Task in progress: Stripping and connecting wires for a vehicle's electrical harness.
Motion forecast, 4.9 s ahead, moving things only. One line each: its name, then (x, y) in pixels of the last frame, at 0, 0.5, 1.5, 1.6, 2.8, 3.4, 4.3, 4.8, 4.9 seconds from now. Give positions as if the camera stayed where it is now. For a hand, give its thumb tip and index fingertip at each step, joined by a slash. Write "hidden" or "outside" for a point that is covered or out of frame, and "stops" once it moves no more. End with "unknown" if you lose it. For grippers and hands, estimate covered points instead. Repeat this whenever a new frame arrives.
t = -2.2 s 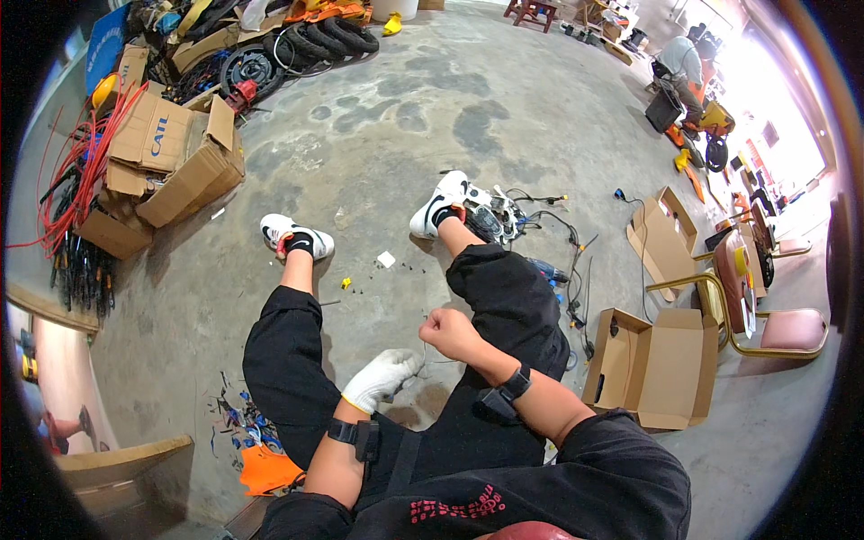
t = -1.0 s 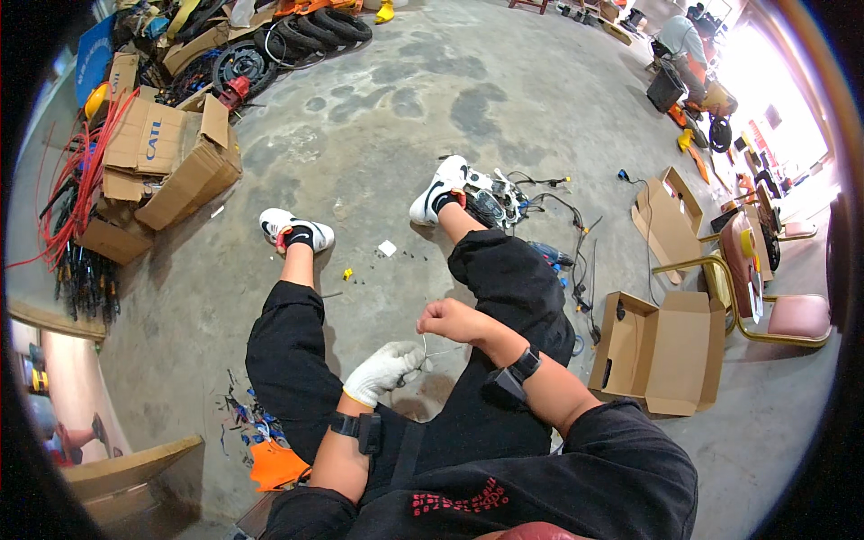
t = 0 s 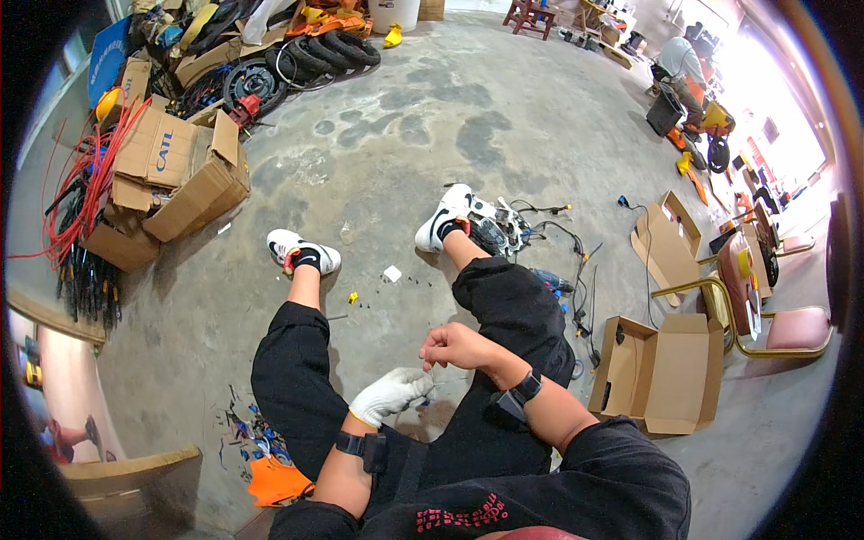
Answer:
short stripped cable with blue connector: (428, 389) (422, 385) (428, 388) (428, 387) (435, 380) (428, 391) (439, 384) (415, 355) (412, 355)
left hand: (435, 380)/(433, 396) (428, 380)/(426, 395) (430, 379)/(430, 396) (430, 378)/(431, 396) (437, 377)/(434, 389) (421, 384)/(429, 399) (437, 387)/(431, 399) (407, 357)/(418, 369) (403, 358)/(416, 369)
right hand: (422, 353)/(426, 360) (419, 350)/(416, 358) (419, 350)/(420, 360) (419, 349)/(420, 359) (427, 352)/(436, 358) (425, 356)/(422, 363) (431, 353)/(441, 358) (441, 306)/(426, 330) (446, 305)/(426, 326)

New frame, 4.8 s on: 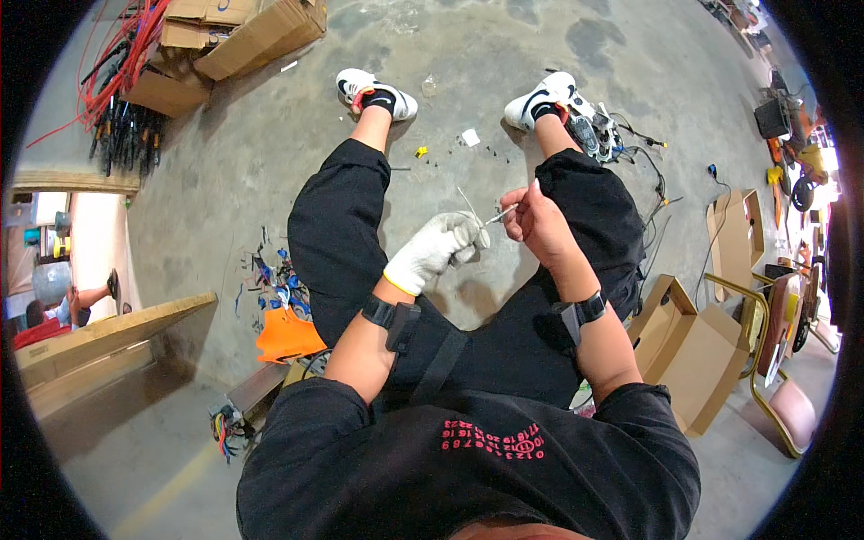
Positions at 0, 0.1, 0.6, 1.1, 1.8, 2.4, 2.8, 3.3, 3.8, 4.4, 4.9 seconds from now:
short stripped cable with blue connector: (483, 227) (481, 225) (482, 228) (484, 228) (484, 226) (478, 215) (477, 214) (479, 216) (464, 222) (438, 236) (416, 217)
left hand: (477, 226)/(481, 244) (472, 225)/(479, 243) (477, 229)/(482, 247) (477, 227)/(480, 239) (481, 228)/(482, 239) (482, 223)/(484, 216) (481, 222)/(480, 209) (485, 228)/(481, 215) (463, 206)/(465, 203) (432, 198)/(437, 199) (421, 198)/(424, 192)
right hand: (528, 182)/(503, 203) (535, 182)/(506, 198) (508, 201)/(503, 208) (495, 215)/(490, 219) (487, 217)/(484, 221) (492, 220)/(489, 210) (486, 226)/(485, 212) (485, 222)/(486, 215) (480, 223)/(481, 217) (460, 264)/(468, 254) (472, 301)/(464, 282)

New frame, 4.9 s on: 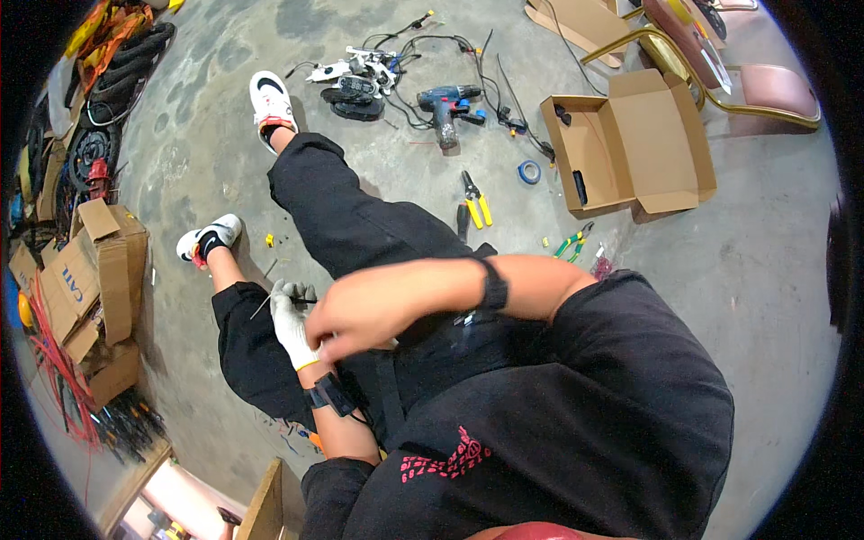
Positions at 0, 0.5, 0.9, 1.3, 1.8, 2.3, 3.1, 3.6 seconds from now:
short stripped cable with blue connector: (294, 302) (291, 313) (309, 310) (320, 304) stops
black-handled screwdriver: (463, 227) (466, 231) (442, 177) (508, 109) (471, 199) (473, 140) (474, 187) (480, 175)
left hand: (281, 290)/(282, 280) (285, 308)/(292, 300) (285, 296)/(295, 294) (294, 286)/(302, 289) (297, 287)/(307, 283) (290, 283)/(303, 276) (300, 284)/(309, 286) (295, 283)/(308, 281)
right hand: (334, 358)/(323, 345) (462, 224)/(476, 238) (439, 178)/(442, 184) (511, 102)/(499, 112) (468, 196)/(466, 212) (471, 143)/(478, 159) (475, 182)/(475, 193) (481, 175)/(483, 190)

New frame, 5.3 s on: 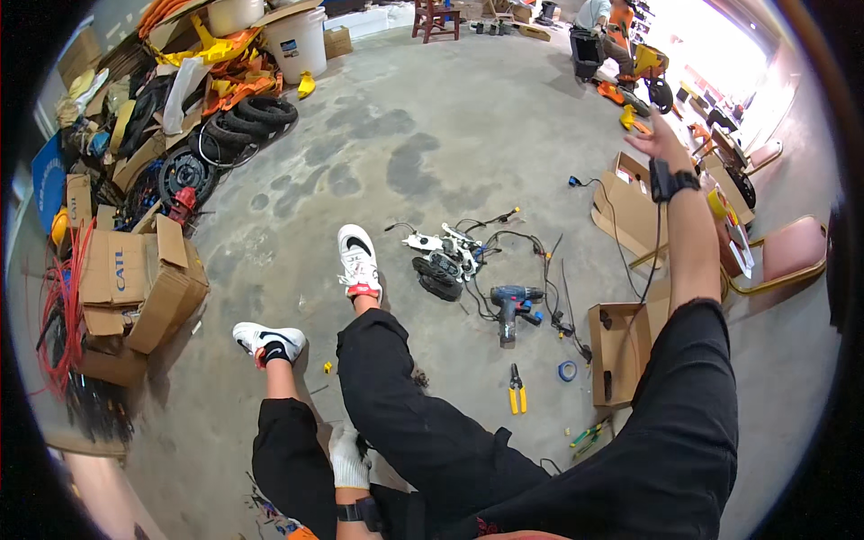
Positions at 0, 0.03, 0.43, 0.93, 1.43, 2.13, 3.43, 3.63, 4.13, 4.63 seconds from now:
short stripped cable with blue connector: (362, 441) (363, 442) (369, 444) (372, 441) (376, 443) (379, 445) (374, 411) stops
left hand: (349, 420)/(356, 421) (351, 421)/(357, 421) (347, 422)/(359, 421) (353, 420)/(363, 419) (358, 411)/(366, 411) (362, 414)/(371, 416) (369, 417)/(374, 409) (369, 419)/(374, 409) (375, 415)/(377, 408) (375, 414)/(380, 411)
right hand: (648, 114)/(641, 130) (646, 112)/(640, 126) (532, 358)/(533, 364) (523, 351)/(522, 354) (414, 391)/(413, 370) (470, 436)/(487, 418) (365, 394)/(359, 392) (365, 386)/(360, 387) (368, 382)/(377, 386) (369, 385)/(375, 389)

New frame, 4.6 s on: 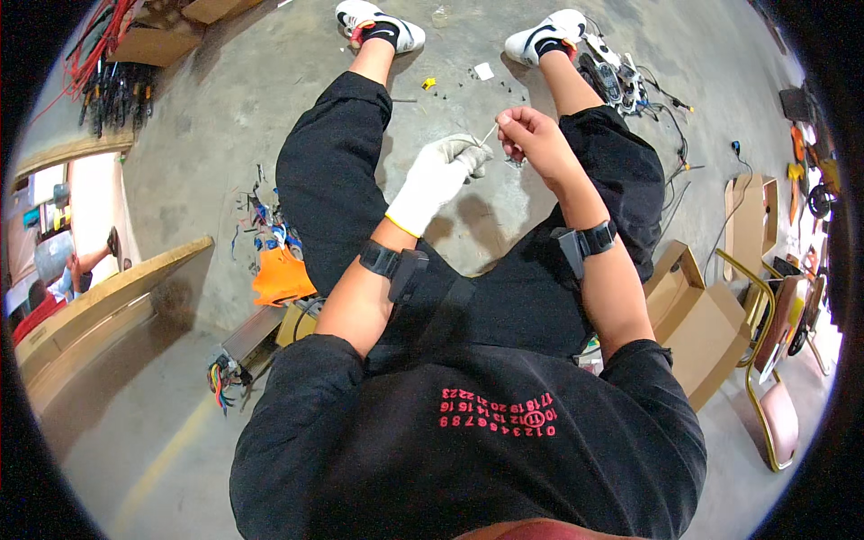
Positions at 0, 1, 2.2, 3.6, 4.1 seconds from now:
short stripped cable with blue connector: (481, 147) (444, 161) (256, 195) (323, 186) hidden
left hand: (483, 152)/(488, 154) (435, 123)/(448, 120) (216, 191)/(220, 179) (311, 219)/(323, 208) (410, 120)/(423, 113)
right hand: (500, 117)/(498, 127) (509, 118)/(501, 129) (517, 131)/(519, 137) (527, 141)/(517, 150) (655, 285)/(653, 288)

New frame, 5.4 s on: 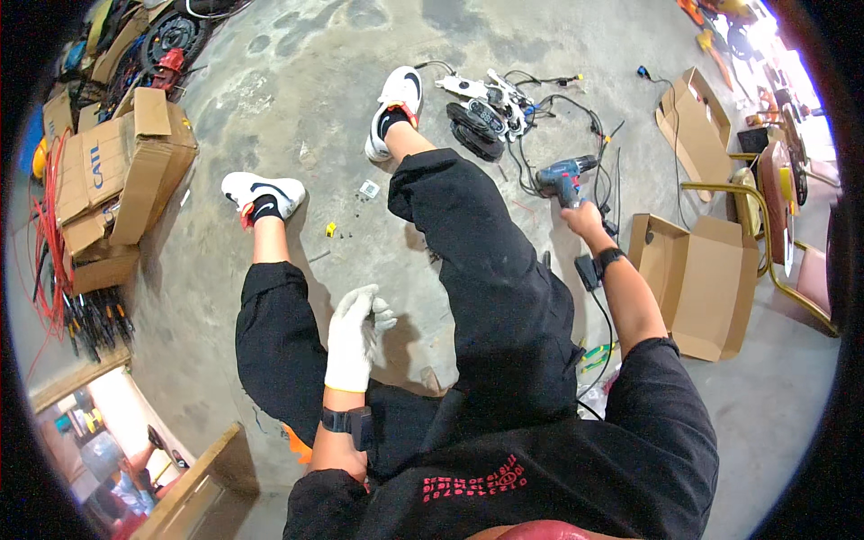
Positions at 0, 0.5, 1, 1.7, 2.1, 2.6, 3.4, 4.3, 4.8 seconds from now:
blue cordless drill: (566, 180) (510, 195) (497, 155) (503, 164) (503, 164) (503, 164) hidden hidden hidden
black cable with yellow-tipped connector: (618, 192) (618, 192) (618, 192) (618, 192) (618, 192) (616, 199) (577, 303) (321, 341) (322, 345)
left hand: (365, 295)/(373, 289) (372, 303)/(380, 297) (362, 305)/(371, 300) (361, 308)/(368, 304) (364, 307)/(371, 302) (369, 308)/(377, 305) (358, 313)/(366, 306) (331, 313)/(342, 305) (349, 310)/(361, 305)
right hand: (565, 214)/(576, 215) (551, 198)/(545, 183) (523, 155)/(506, 143) (589, 295)/(592, 291) (603, 219)/(618, 216) (613, 239)/(618, 248) (624, 166)/(603, 180) (395, 329)/(399, 327) (491, 190)/(495, 176)

